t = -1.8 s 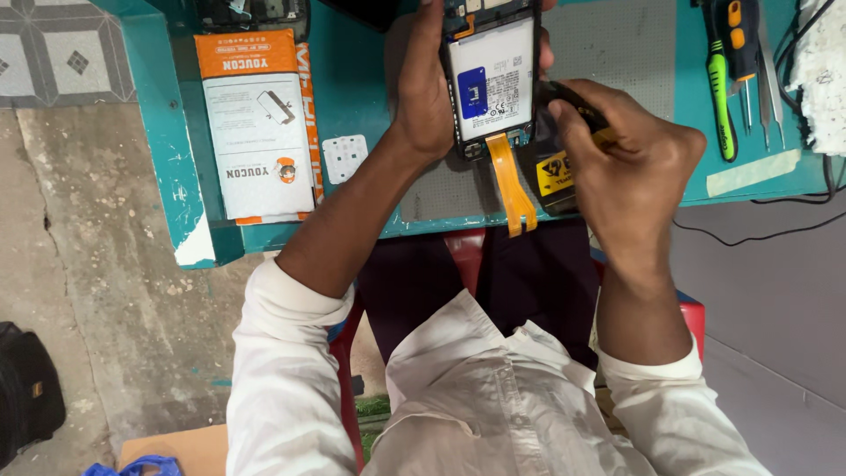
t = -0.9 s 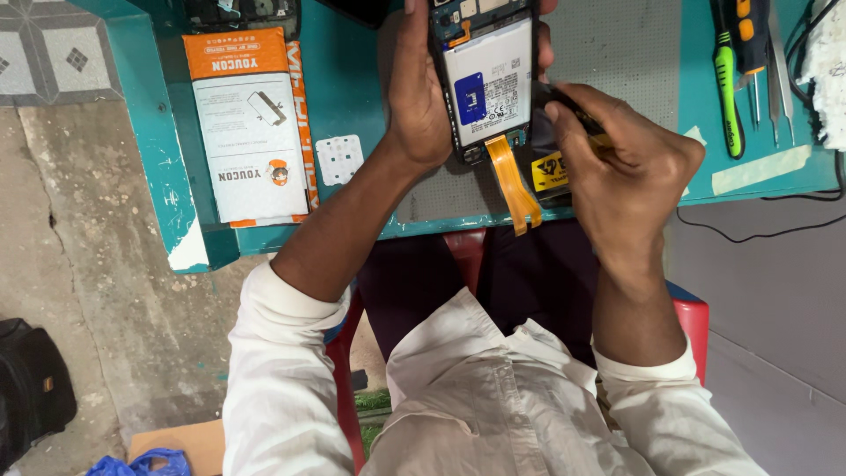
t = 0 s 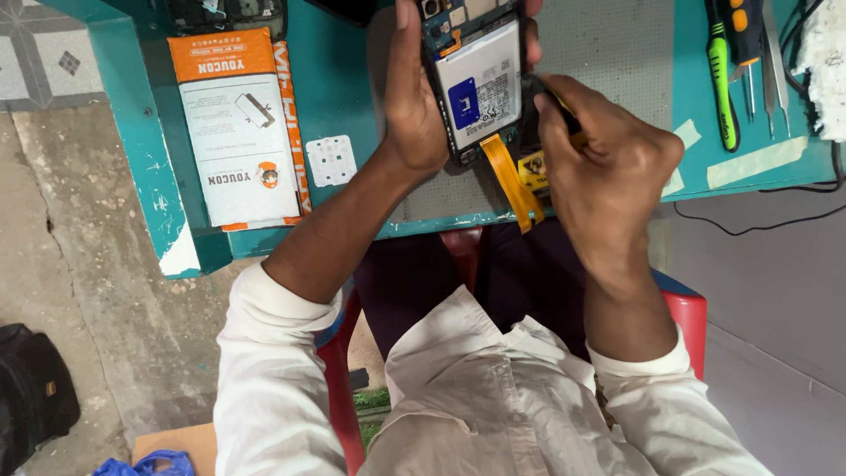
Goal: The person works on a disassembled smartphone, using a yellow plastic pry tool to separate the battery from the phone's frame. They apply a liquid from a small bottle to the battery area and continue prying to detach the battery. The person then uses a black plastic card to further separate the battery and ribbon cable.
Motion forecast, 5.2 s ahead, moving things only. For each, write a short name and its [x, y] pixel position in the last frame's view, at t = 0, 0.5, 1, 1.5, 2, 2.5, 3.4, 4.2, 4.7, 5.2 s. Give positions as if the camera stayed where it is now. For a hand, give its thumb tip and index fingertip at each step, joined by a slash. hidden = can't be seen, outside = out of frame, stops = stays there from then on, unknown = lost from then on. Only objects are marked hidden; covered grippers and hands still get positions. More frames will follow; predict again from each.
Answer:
black and yellow plastic card: [539, 148] [524, 135] [535, 136] [538, 142] [547, 141] [543, 153] [543, 147] [548, 137] [549, 139] [553, 133]
left hand: [391, 12]/[515, 18] [398, 31]/[514, 19] [405, 31]/[519, 17] [409, 30]/[515, 21] [408, 19]/[515, 19] [408, 18]/[505, 15] [438, 29]/[500, 22] [421, 20]/[501, 35] [433, 23]/[501, 39] [420, 18]/[494, 38]
right hand: [552, 98]/[554, 78] [531, 115]/[533, 83] [534, 78]/[536, 56] [524, 59]/[526, 48] [518, 63]/[524, 40] [513, 81]/[520, 45] [522, 60]/[530, 50] [520, 58]/[523, 42] [522, 60]/[536, 49] [515, 64]/[541, 57]

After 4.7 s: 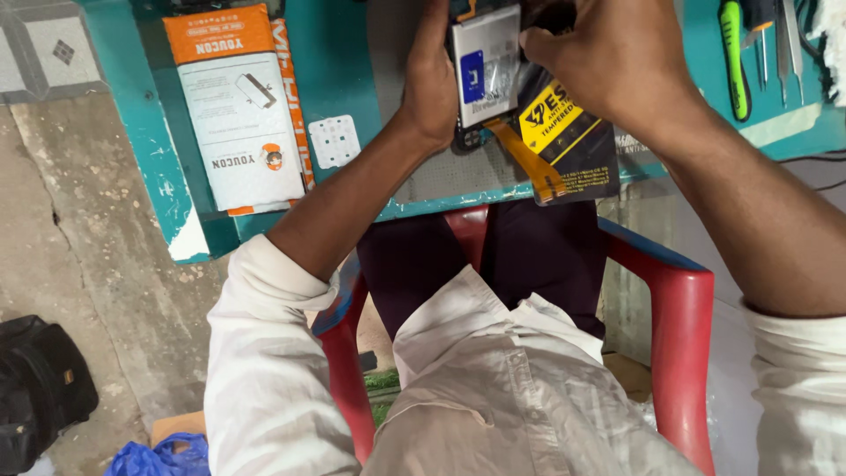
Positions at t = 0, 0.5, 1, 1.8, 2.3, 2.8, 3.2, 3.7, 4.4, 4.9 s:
opened smartphone with white battery and orange ribbon cable: [485, 53] [478, 52] [480, 52] [471, 38] [460, 29] [455, 31] [457, 35] [457, 34] [457, 32] [452, 37]
black and yellow plastic card: [560, 116] [564, 111] [567, 118] [588, 92] [568, 90] [550, 87] [553, 98] [559, 111] [563, 116] [498, 35]
left hand: outside/[509, 16] outside/[502, 15] outside/[500, 18] outside/[467, 1] outside/[453, 1] outside outside/[432, 2] stops
right hand: [532, 35]/[546, 23] [524, 40]/[551, 33] [525, 44]/[546, 32] [529, 21]/[562, 35] unknown

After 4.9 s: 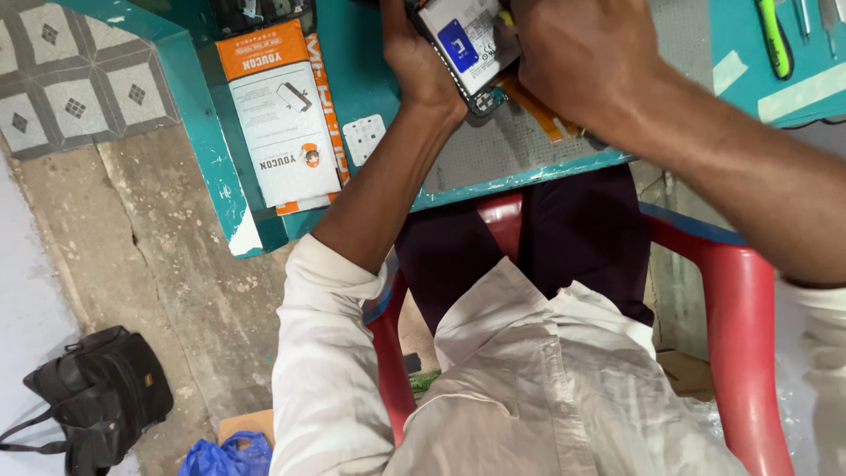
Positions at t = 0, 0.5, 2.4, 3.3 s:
opened smartphone with white battery and orange ribbon cable: [468, 30] [473, 32] [447, 16] [450, 16]
black and yellow plastic card: [512, 21] [516, 15] outside outside
right hand: [526, 45]/[537, 21] [531, 32]/[533, 27] [517, 5]/outside [549, 8]/outside

